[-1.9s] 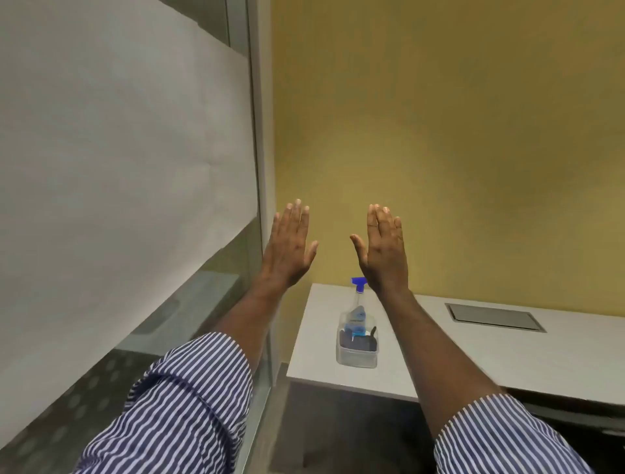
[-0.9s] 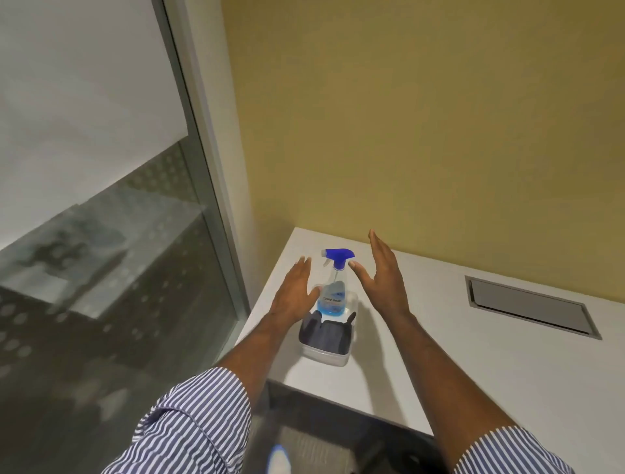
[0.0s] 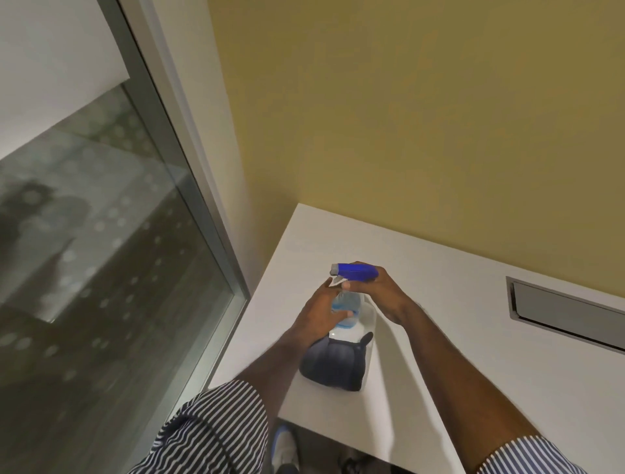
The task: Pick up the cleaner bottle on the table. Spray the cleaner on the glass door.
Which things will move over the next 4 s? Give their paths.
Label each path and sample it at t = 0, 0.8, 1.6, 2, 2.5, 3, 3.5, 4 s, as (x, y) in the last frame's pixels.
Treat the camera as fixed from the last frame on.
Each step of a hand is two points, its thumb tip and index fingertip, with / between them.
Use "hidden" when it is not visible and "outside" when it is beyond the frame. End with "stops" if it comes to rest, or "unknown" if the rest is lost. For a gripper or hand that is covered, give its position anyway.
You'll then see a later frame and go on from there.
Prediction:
clear spray bottle with blue trigger head: (348, 297) (386, 272) outside hidden hidden hidden hidden hidden
left hand: (350, 311)/(341, 285) (383, 284)/(373, 267) outside unknown
right hand: (342, 284)/(340, 272) (397, 222)/(391, 206) unknown

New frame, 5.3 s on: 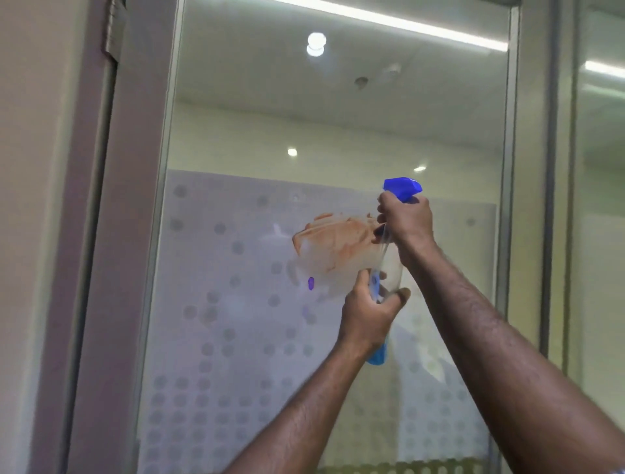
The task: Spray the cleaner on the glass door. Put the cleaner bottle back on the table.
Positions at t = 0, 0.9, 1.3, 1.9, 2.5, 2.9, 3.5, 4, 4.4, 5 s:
clear spray bottle with blue trigger head: (389, 272) (482, 374) outside outside outside outside outside outside outside outside
left hand: (404, 284)/(385, 277) (511, 400)/(484, 375) outside outside outside outside outside outside outside unknown
right hand: (381, 200)/(379, 210) (472, 288)/(471, 296) (608, 337)/(612, 354) outside outside outside outside outside outside outside

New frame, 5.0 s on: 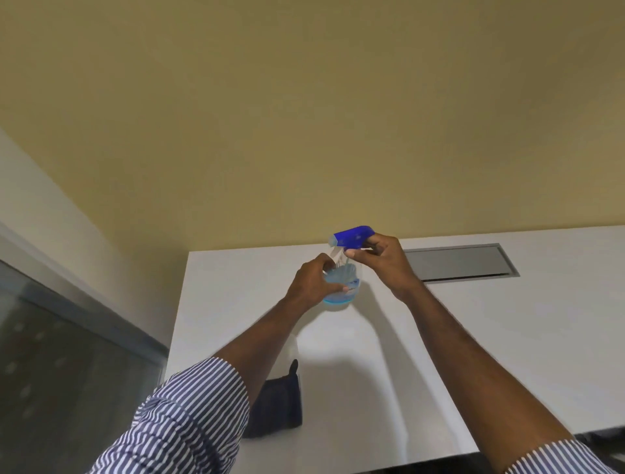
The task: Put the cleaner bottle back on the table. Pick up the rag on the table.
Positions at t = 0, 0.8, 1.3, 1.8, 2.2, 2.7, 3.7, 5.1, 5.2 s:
clear spray bottle with blue trigger head: (343, 272) (334, 305) (331, 302) stops
dark gray rag: (276, 406) (276, 406) (276, 406) (276, 406) (276, 406) (276, 406) (261, 399) (252, 391) (248, 385)
left hand: (350, 288)/(333, 270) (340, 319)/(324, 300) (335, 316)/(321, 296) (288, 353)/(279, 315) (251, 400)/(232, 356) (254, 399)/(238, 378) (252, 390)/(244, 372) (248, 367)/(250, 358) (246, 361)/(245, 344)
right hand: (348, 253)/(347, 245) (339, 293)/(336, 278) (344, 294)/(349, 269) (344, 340)/(361, 314) (276, 397)/(283, 356) (265, 391)/(275, 368) (258, 396)/(263, 374) (250, 377)/(252, 346) (249, 367)/(249, 345)

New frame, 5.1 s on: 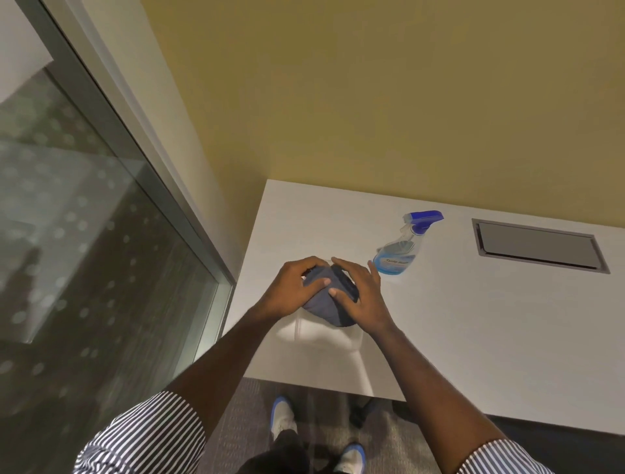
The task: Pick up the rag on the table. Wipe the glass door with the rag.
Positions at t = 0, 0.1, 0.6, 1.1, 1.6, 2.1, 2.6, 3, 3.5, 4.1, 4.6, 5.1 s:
dark gray rag: (330, 296) (329, 289) (331, 278) (321, 301) (185, 473) outside hidden hidden hidden hidden hidden hidden
left hand: (329, 276)/(330, 269) (330, 268)/(329, 255) (327, 254)/(322, 238) (329, 326)/(326, 288) outside/(115, 464) outside unknown
right hand: (329, 284)/(332, 261) (330, 275)/(331, 258) (343, 250)/(344, 247) (321, 287)/(304, 300) (187, 444)/(170, 444) outside unknown

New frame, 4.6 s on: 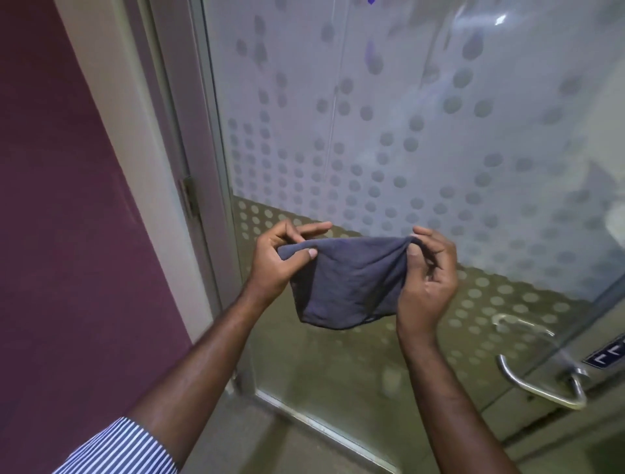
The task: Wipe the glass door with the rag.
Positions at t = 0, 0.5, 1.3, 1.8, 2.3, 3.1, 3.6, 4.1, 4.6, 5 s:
dark gray rag: (350, 281) (279, 277) (418, 173) (332, 155) (350, 155) (351, 158) (344, 149) (369, 170) (418, 118) (422, 112)
left hand: (316, 246)/(300, 245) (314, 247)/(307, 243) (294, 141)/(287, 105) (287, 132)/(277, 87) (290, 136)/(278, 88) (287, 121)/(272, 71) (277, 116)/(272, 71) (281, 120)/(271, 71) (282, 121)/(271, 71) (275, 114)/(271, 71)
right hand: (412, 246)/(410, 240) (356, 297)/(314, 309) (341, 195)/(386, 186) (291, 181)/(336, 146) (323, 157)/(342, 122) (303, 169)/(331, 121) (302, 154)/(303, 119) (333, 167)/(332, 134) (385, 96)/(409, 60) (388, 98)/(407, 58)

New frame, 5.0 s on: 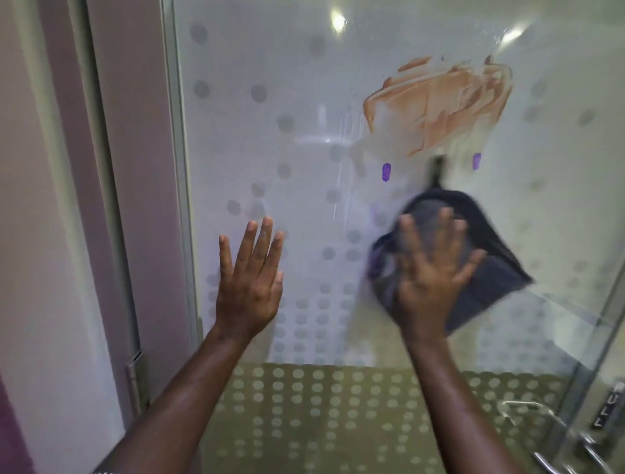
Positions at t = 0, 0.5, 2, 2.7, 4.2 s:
dark gray rag: (446, 260) (336, 251) (527, 55) (479, 82) (406, 88)
left hand: (277, 267)/(275, 228) (285, 193)/(261, 145) (284, 185)/(260, 131) (279, 183)/(259, 131) (285, 184)/(261, 133)
right hand: (406, 247)/(416, 217) (289, 263)/(276, 236) (479, 18)/outside (456, 85)/(470, 26) (341, 108)/(340, 65)

